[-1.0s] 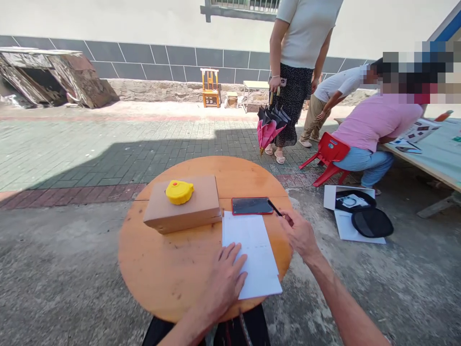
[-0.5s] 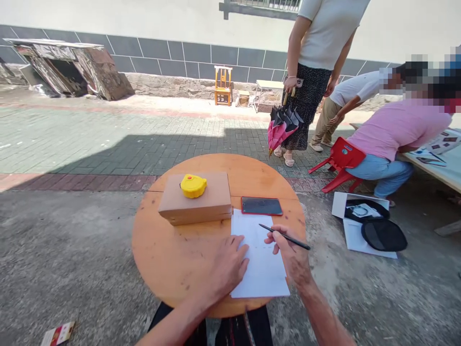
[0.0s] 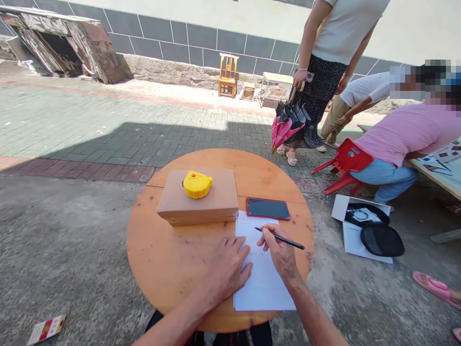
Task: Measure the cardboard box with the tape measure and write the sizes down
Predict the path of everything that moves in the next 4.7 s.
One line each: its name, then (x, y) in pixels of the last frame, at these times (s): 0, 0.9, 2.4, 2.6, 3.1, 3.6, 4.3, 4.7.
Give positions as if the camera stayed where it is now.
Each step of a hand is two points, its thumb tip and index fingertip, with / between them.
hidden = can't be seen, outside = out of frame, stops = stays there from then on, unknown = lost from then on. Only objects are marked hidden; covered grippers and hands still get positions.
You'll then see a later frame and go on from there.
black pen: (279, 238) (260, 226) (259, 225) (259, 226) (263, 226) stops
left hand: (249, 263)/(250, 254) (247, 251)/(246, 240) stops
right hand: (264, 230)/(261, 232) (248, 220)/(244, 222) stops

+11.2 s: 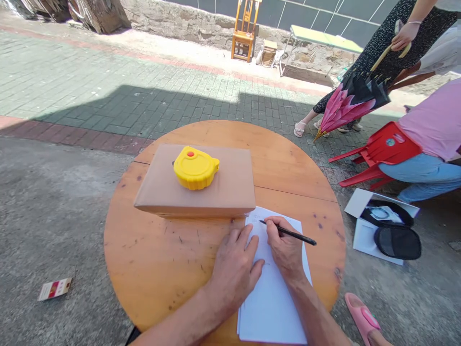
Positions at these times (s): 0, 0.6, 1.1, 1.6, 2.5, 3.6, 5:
black pen: (288, 232) (300, 231) (288, 236) (270, 243) (270, 243) (270, 243) (256, 251)
left hand: (259, 259)/(258, 243) (259, 259)/(257, 243) (258, 259)/(258, 244) (257, 259)/(257, 245) (256, 299)/(260, 276) (250, 305)/(257, 270) (248, 302)/(256, 282)
right hand: (269, 221)/(264, 223) (280, 217)/(274, 220) (279, 224)/(275, 206) (301, 253)/(288, 233) (289, 255)/(284, 238) (274, 285)/(262, 269) (278, 260)/(272, 250)

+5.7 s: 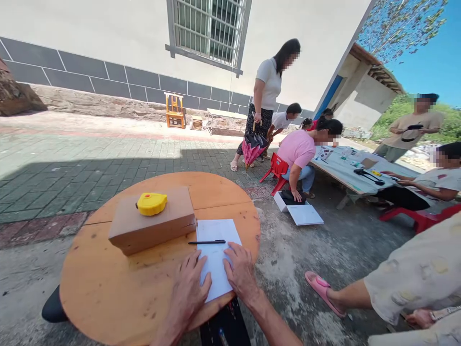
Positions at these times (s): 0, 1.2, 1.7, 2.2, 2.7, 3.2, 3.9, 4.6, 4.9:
left hand: (204, 272)/(207, 260) (204, 273)/(207, 260) (204, 274)/(207, 260) (204, 271)/(208, 258) (204, 271)/(208, 257) (203, 270)/(206, 257) (203, 270)/(207, 257) (203, 281)/(207, 265) (126, 251)/(130, 235)
right hand: (227, 259)/(223, 253) (226, 259)/(223, 252) (226, 258)/(223, 252) (225, 255)/(222, 249) (226, 258)/(222, 249) (226, 260)/(222, 249) (227, 259)/(223, 249) (169, 213)/(169, 198) (142, 214)/(148, 196)

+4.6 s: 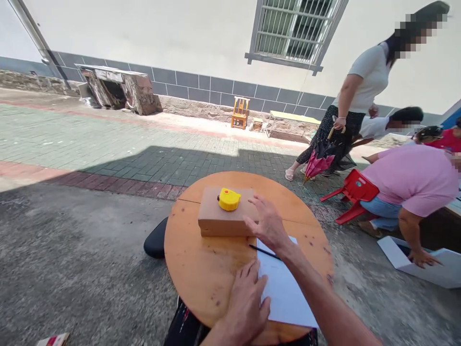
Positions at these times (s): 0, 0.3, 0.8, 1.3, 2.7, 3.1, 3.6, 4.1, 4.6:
yellow tape measure: (229, 199) (227, 198) (291, 226) (275, 216) (297, 244) (296, 264) (292, 287) (299, 214) (289, 195)
brown cardboard box: (228, 212) (228, 212) (228, 212) (228, 202) (239, 215) stops
left hand: (266, 300)/(270, 284) (212, 239)/(216, 225) (206, 210)/(195, 202) (208, 210)/(201, 198) (214, 236)/(200, 216) (250, 263)/(249, 254) (253, 268)/(245, 278) (213, 198)/(205, 210) (214, 192)/(207, 202)
right hand: (246, 216)/(247, 201) (222, 208)/(226, 192) (291, 225)/(285, 221) (276, 221)/(268, 209) (302, 247)/(290, 232) (307, 284)/(286, 250) (309, 314)/(281, 271) (305, 214)/(299, 208) (293, 192)/(288, 194)

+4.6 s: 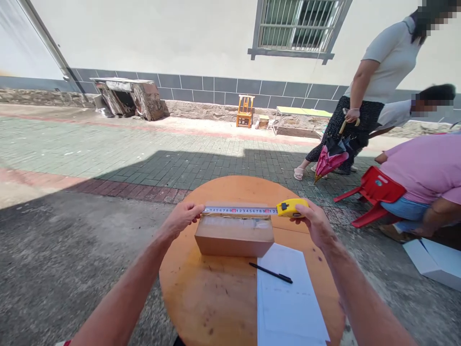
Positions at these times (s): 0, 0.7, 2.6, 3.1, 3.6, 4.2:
yellow tape measure: (292, 208) (293, 211) hidden (237, 338) (237, 338) outside
left hand: (207, 206)/(200, 216) (212, 205)/(203, 215) (241, 202)/(238, 197) unknown

